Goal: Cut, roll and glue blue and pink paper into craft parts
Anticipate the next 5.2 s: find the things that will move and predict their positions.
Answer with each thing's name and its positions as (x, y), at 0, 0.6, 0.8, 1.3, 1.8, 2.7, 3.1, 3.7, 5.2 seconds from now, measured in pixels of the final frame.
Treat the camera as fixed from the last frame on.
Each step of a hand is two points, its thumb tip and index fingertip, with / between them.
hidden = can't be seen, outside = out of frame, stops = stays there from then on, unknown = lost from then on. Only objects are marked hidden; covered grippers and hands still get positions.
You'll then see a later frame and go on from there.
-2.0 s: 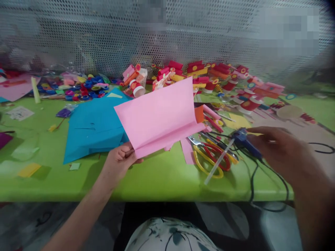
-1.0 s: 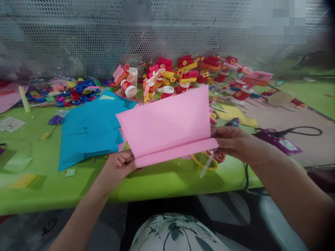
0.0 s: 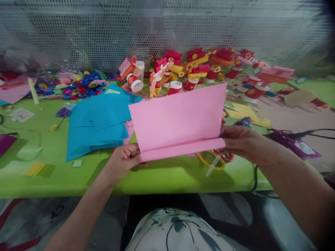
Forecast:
pink paper sheet with rolled edge: (179, 124) (184, 123) (186, 125) (186, 126) (185, 125) (185, 126) (185, 125) (186, 138) (192, 124)
left hand: (154, 160)/(154, 151) (154, 158)/(154, 149) (154, 159)/(153, 150) (154, 158)/(155, 151) (155, 161)/(156, 150) (154, 162)/(153, 153) (154, 161)/(154, 153) (150, 156)/(153, 150) (149, 164)/(155, 146)
right hand: (216, 142)/(211, 139) (214, 146)/(212, 141) (215, 147)/(212, 142) (214, 146)/(211, 138) (215, 145)/(211, 140) (215, 144)/(214, 143) (214, 143)/(213, 143) (216, 144)/(214, 143) (223, 147)/(217, 139)

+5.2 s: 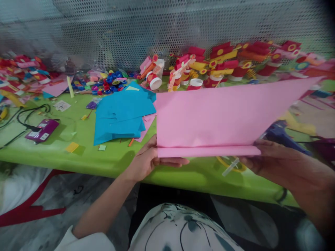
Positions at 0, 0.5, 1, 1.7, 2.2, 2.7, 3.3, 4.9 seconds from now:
pink paper sheet with rolled edge: (212, 121) (212, 118) (212, 121) (216, 119) (217, 125) (216, 125) (219, 117) hidden
left hand: (165, 154)/(171, 139) (164, 144)/(159, 142) (166, 144)/(162, 143) (167, 152)/(168, 143) (165, 147)/(171, 148) (166, 147)/(166, 151) (163, 149)/(171, 139) (127, 142)/(129, 138)
right hand: (246, 148)/(240, 140) (244, 146)/(236, 136) (243, 145)/(237, 133) (249, 144)/(244, 136) stops

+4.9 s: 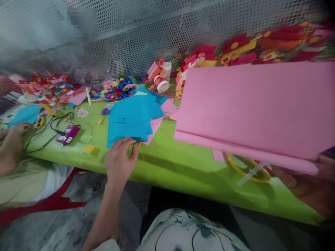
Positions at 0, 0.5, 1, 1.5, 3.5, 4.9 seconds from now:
pink paper sheet with rolled edge: hidden hidden (232, 138) (218, 138) (200, 132) (194, 136)
small blue paper roll: (131, 139) (132, 136) (173, 156) (177, 158) stops
left hand: (135, 146)/(137, 142) (134, 139)/(138, 135) (162, 157)/(169, 151) (158, 144)/(158, 125) (175, 161)/(181, 153) (183, 171)/(180, 147)

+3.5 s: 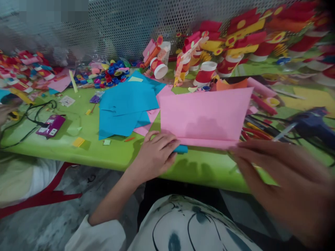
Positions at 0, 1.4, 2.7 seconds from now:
pink paper sheet with rolled edge: (203, 120) (196, 125) (196, 125)
left hand: (175, 152)/(181, 143) (183, 162)/(181, 137) (176, 156)/(183, 145)
right hand: (235, 159)/(232, 149) (199, 148)/(189, 140) (251, 153)/(249, 149)

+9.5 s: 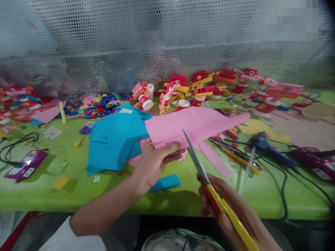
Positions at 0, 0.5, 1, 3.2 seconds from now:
pink paper sheet with rolled edge: (188, 127) (185, 124) (187, 124) (164, 126)
scissors with yellow and red handles: hidden (206, 185) (208, 185) (212, 189)

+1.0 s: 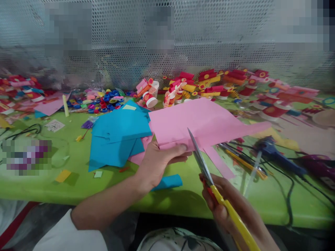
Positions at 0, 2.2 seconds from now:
pink paper sheet with rolled edge: (195, 124) (170, 125)
left hand: (190, 145)/(183, 138) (187, 138)/(185, 142)
right hand: (214, 199)/(202, 176) (219, 212)/(207, 179)

